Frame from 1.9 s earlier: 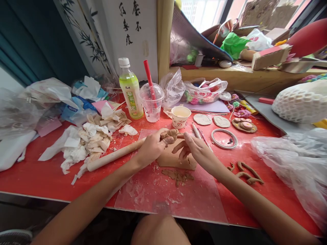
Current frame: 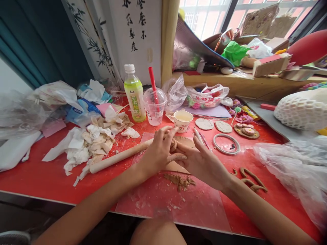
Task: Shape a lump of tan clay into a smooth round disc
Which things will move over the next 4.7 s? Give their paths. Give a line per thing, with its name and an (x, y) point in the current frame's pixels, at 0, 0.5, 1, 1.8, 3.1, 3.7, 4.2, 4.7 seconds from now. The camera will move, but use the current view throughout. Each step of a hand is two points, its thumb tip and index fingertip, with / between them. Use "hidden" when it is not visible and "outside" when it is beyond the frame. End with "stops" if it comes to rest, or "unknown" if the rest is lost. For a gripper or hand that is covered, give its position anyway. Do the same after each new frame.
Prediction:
lump of tan clay: (173, 145) (170, 138) (179, 143) (178, 153) (178, 139) (178, 145) (173, 149) (182, 145)
left hand: (185, 154)/(178, 129) (170, 130)/(177, 134) (185, 147)/(183, 145) (177, 144)/(173, 148) (178, 143)/(178, 128) (171, 147)/(177, 140) (168, 137)/(170, 141) (176, 147)/(178, 141)
right hand: (191, 134)/(166, 141) (184, 137)/(173, 138) (178, 145)/(177, 147) (181, 144)/(183, 157) (179, 145)/(183, 146) (178, 145)/(181, 150) (172, 156)/(172, 152) (177, 150)/(178, 142)

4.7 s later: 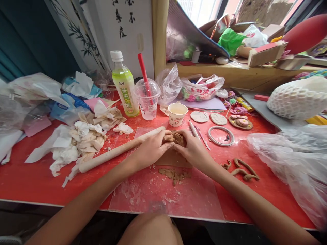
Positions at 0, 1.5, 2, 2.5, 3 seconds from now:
lump of tan clay: (176, 139) hidden (198, 123) hidden hidden
left hand: (170, 141)/(173, 135) (207, 143)/(203, 119) (199, 99)/(193, 85) (155, 85)/(157, 112) (186, 113)/(191, 101)
right hand: (171, 144)/(173, 136) (194, 115)/(173, 125) (210, 95)/(196, 112) (192, 112)/(162, 123) (186, 105)/(180, 121)

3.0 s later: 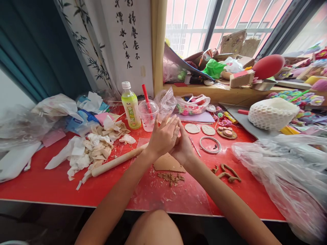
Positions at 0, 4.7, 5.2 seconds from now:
left hand: (178, 127)/(182, 118) (176, 144)/(184, 130) (165, 126)/(168, 142)
right hand: (178, 122)/(174, 133) (181, 129)/(174, 131) (169, 136)/(159, 146)

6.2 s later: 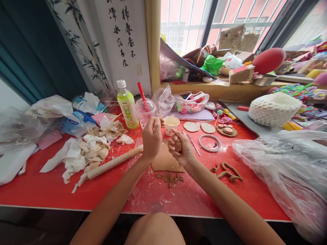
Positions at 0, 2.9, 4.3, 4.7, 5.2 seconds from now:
lump of tan clay: (177, 144) hidden hidden hidden (167, 146)

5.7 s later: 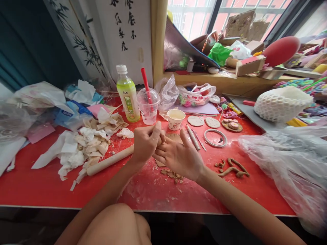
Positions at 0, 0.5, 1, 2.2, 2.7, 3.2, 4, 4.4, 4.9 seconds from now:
lump of tan clay: (159, 141) (185, 147) hidden hidden (175, 152) hidden hidden (161, 147) (183, 151)
left hand: (163, 126)/(163, 145) (165, 126)/(171, 121) (181, 149)/(175, 149) (166, 133)/(163, 145) (160, 125)/(167, 119) (165, 133)/(164, 147) (175, 135)/(183, 130) (164, 129)/(169, 151) (165, 122)/(172, 119)
right hand: (179, 129)/(162, 138) (185, 131)/(186, 139) (188, 127)/(171, 133) (177, 132)/(161, 141) (170, 136)/(168, 144) (170, 135)/(151, 149) (183, 129)/(174, 134) (182, 132)/(172, 133) (182, 134)/(182, 145)

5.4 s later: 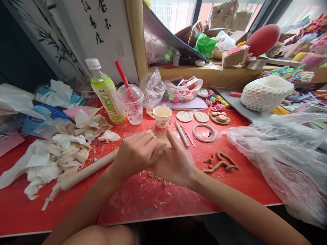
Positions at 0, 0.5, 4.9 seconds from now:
lump of tan clay: (162, 150) (154, 147) hidden
left hand: (161, 145)/(159, 144) (152, 130)/(156, 117) (176, 179)/(186, 139)
right hand: (164, 130)/(152, 143) (165, 129)/(152, 136) (159, 140)/(153, 137)

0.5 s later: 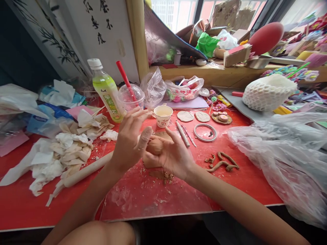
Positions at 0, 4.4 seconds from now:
left hand: (153, 130)/(156, 117) (176, 178)/(186, 138)
right hand: (165, 128)/(152, 135) (160, 139)/(154, 136)

